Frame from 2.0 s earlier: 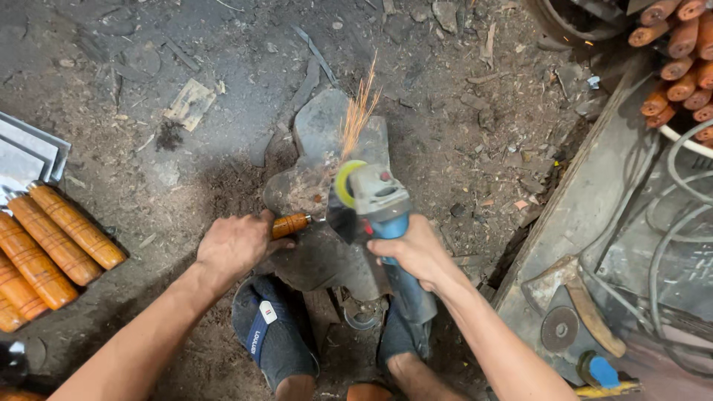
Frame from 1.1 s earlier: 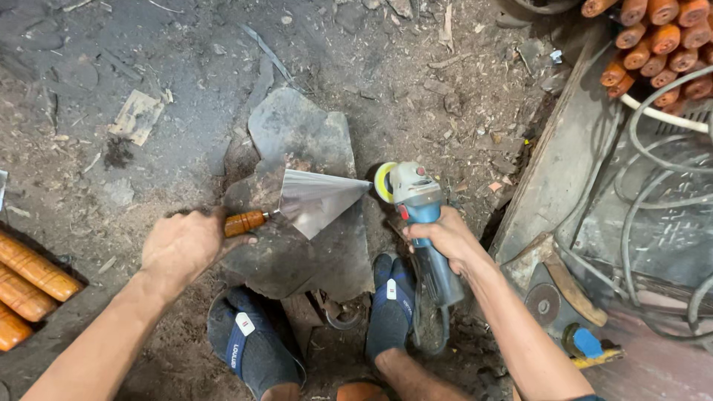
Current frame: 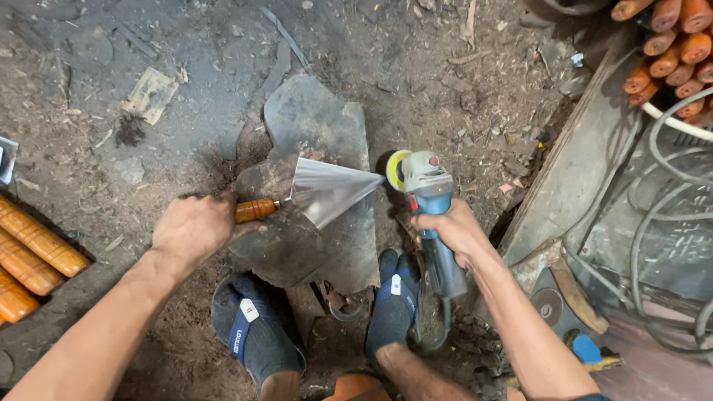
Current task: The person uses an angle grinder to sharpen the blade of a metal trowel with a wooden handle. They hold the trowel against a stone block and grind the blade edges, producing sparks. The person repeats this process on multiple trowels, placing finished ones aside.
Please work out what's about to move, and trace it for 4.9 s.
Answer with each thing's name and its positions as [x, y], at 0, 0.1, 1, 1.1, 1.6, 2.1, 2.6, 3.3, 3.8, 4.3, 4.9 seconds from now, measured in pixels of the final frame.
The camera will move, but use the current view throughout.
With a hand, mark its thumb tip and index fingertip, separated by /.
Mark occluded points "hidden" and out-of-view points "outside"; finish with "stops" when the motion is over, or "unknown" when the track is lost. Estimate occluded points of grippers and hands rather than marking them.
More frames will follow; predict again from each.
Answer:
blue angle grinder: [431, 212] [422, 216] [427, 217] [417, 222] [405, 226] [379, 240] [379, 239] [364, 242] [409, 219] [417, 221] [401, 221]
right hand: [416, 222]/[417, 217] [408, 232]/[408, 221] [413, 230]/[413, 224] [401, 239]/[401, 230] [391, 248]/[391, 234] [368, 268]/[368, 255] [367, 268]/[367, 255] [353, 272]/[348, 257] [394, 239]/[399, 225] [398, 239]/[403, 230] [384, 239]/[384, 231]

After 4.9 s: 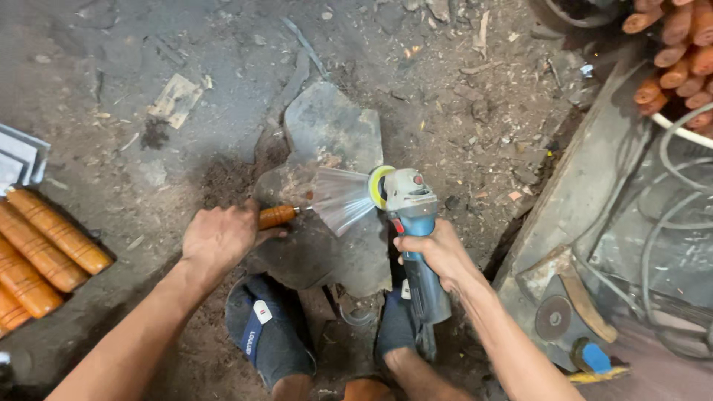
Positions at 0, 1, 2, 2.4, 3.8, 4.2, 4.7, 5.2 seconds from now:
blue angle grinder: [416, 226] [474, 267] [476, 266] [468, 242] [448, 233] [420, 247] [383, 232] [383, 226]
wooden-handled metal trowel: [311, 208] [268, 193] [292, 209] [304, 217] stops
left hand: [282, 234]/[242, 213] [273, 240]/[239, 226] [285, 251]/[251, 234] [398, 333]/[359, 273] [444, 320]/[412, 273] [429, 313]/[417, 293] [389, 297]/[365, 264] [392, 285]/[371, 256]
right hand: [399, 243]/[398, 235] [484, 253]/[461, 254] [488, 275]/[457, 252] [487, 252]/[449, 218] [504, 219]/[441, 211] [441, 247]/[405, 233] [495, 203]/[496, 194] [451, 241]/[449, 215]

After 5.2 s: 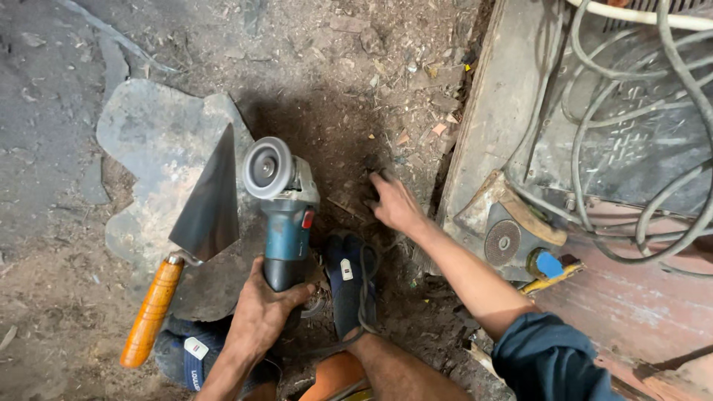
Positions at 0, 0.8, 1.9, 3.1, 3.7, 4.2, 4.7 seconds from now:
blue angle grinder: [286, 225] [286, 245] [284, 248] [292, 206] [296, 218] [299, 209] [265, 204]
left hand: [311, 288]/[285, 260] [312, 308]/[281, 288] [310, 309]/[284, 284] [331, 288]/[302, 255] [334, 302]/[293, 257] [337, 294]/[300, 253] [310, 284]/[283, 254]
right hand: [382, 201]/[375, 173] [368, 206]/[365, 189] [373, 242]/[371, 220] [314, 223]/[324, 218] [307, 222]/[317, 213] [319, 198]/[336, 197] [280, 201]/[303, 196]

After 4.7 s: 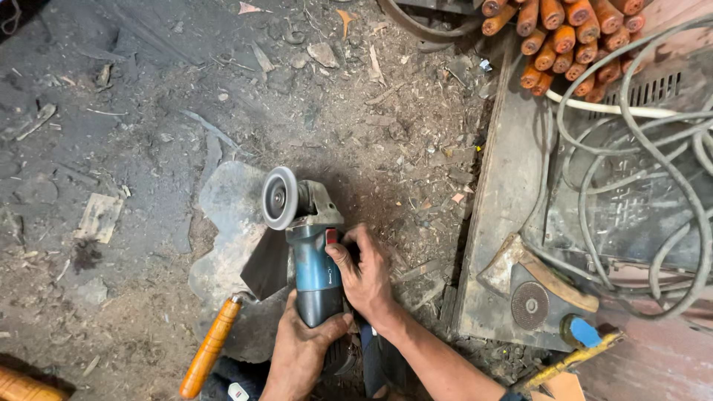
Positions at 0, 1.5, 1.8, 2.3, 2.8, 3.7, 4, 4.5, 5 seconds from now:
blue angle grinder: [314, 252] [282, 242] [291, 241] [295, 242] [300, 241] [424, 250] [400, 251] [339, 284] [343, 281]
wooden-handled metal trowel: [244, 292] [244, 292] [244, 292] [244, 292] [244, 292] [260, 277] [261, 265] [271, 267] [271, 268]
left hand: [349, 321]/[325, 296] [326, 305]/[299, 284] [332, 305]/[306, 284] [337, 308]/[306, 285] [338, 309]/[308, 282] [246, 346]/[213, 328] [231, 320]/[209, 295] [245, 314]/[211, 305] [240, 313]/[215, 304]
right hand: [328, 247]/[344, 246] [323, 240]/[326, 237] [312, 244]/[320, 235] [314, 244]/[324, 234] [317, 234]/[332, 224] [414, 270]/[407, 245] [394, 283]/[389, 258] [339, 316]/[335, 287] [342, 314]/[338, 286]

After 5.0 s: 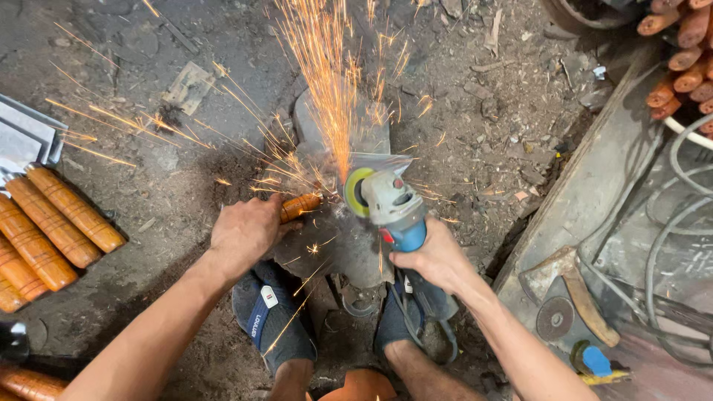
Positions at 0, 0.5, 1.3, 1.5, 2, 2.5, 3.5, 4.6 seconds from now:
blue angle grinder: [405, 229] [424, 223] [405, 218] [408, 211] [424, 203] [444, 199] [462, 211] [452, 237]
wooden-handled metal trowel: [331, 196] [335, 194] [334, 196] [334, 195] [330, 198] [330, 199] [56, 226] [56, 226]
wooden-handled metal trowel: hidden hidden hidden hidden hidden hidden outside [327, 187]
left hand: [298, 225]/[275, 209] [299, 225]/[275, 208] [300, 229]/[274, 208] [300, 227]/[273, 207] [299, 230]/[268, 209] [302, 227]/[274, 199] outside [326, 251]/[303, 217]
right hand: [396, 259]/[397, 234] [407, 254]/[413, 229] [395, 247]/[399, 220] [394, 239]/[399, 214] [409, 229]/[414, 207] [432, 218]/[437, 207] [430, 247]/[428, 222] [430, 264]/[441, 240]

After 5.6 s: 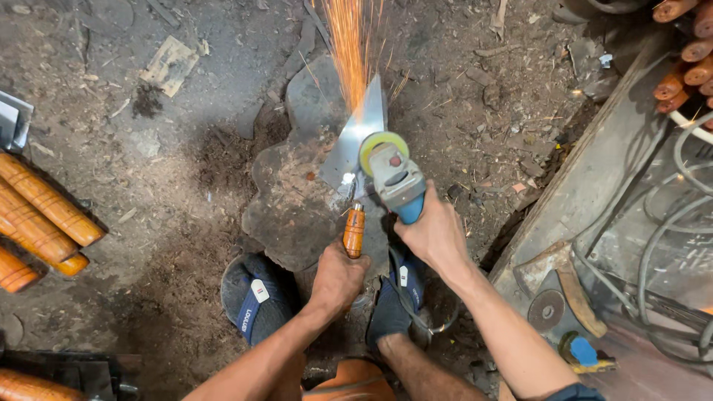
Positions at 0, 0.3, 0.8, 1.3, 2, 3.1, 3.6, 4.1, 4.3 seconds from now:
blue angle grinder: [404, 198] [410, 205] [415, 222] [398, 233] [399, 204] [393, 199] [400, 203] [405, 206] [412, 206]
left hand: [365, 258]/[355, 244] [367, 258]/[358, 252] [371, 258]/[362, 254] [370, 258]/[361, 252] [351, 262]/[338, 259] [308, 181]/[305, 186] [311, 175]/[311, 182] [308, 180]/[311, 186] [305, 185]/[306, 192]
right hand: [401, 225]/[432, 177] [399, 232]/[421, 195] [401, 248]/[426, 213] [394, 257]/[417, 218] [405, 236]/[423, 184] [403, 232]/[417, 176] [410, 232]/[428, 179] [411, 235]/[431, 184] [415, 240]/[438, 192]

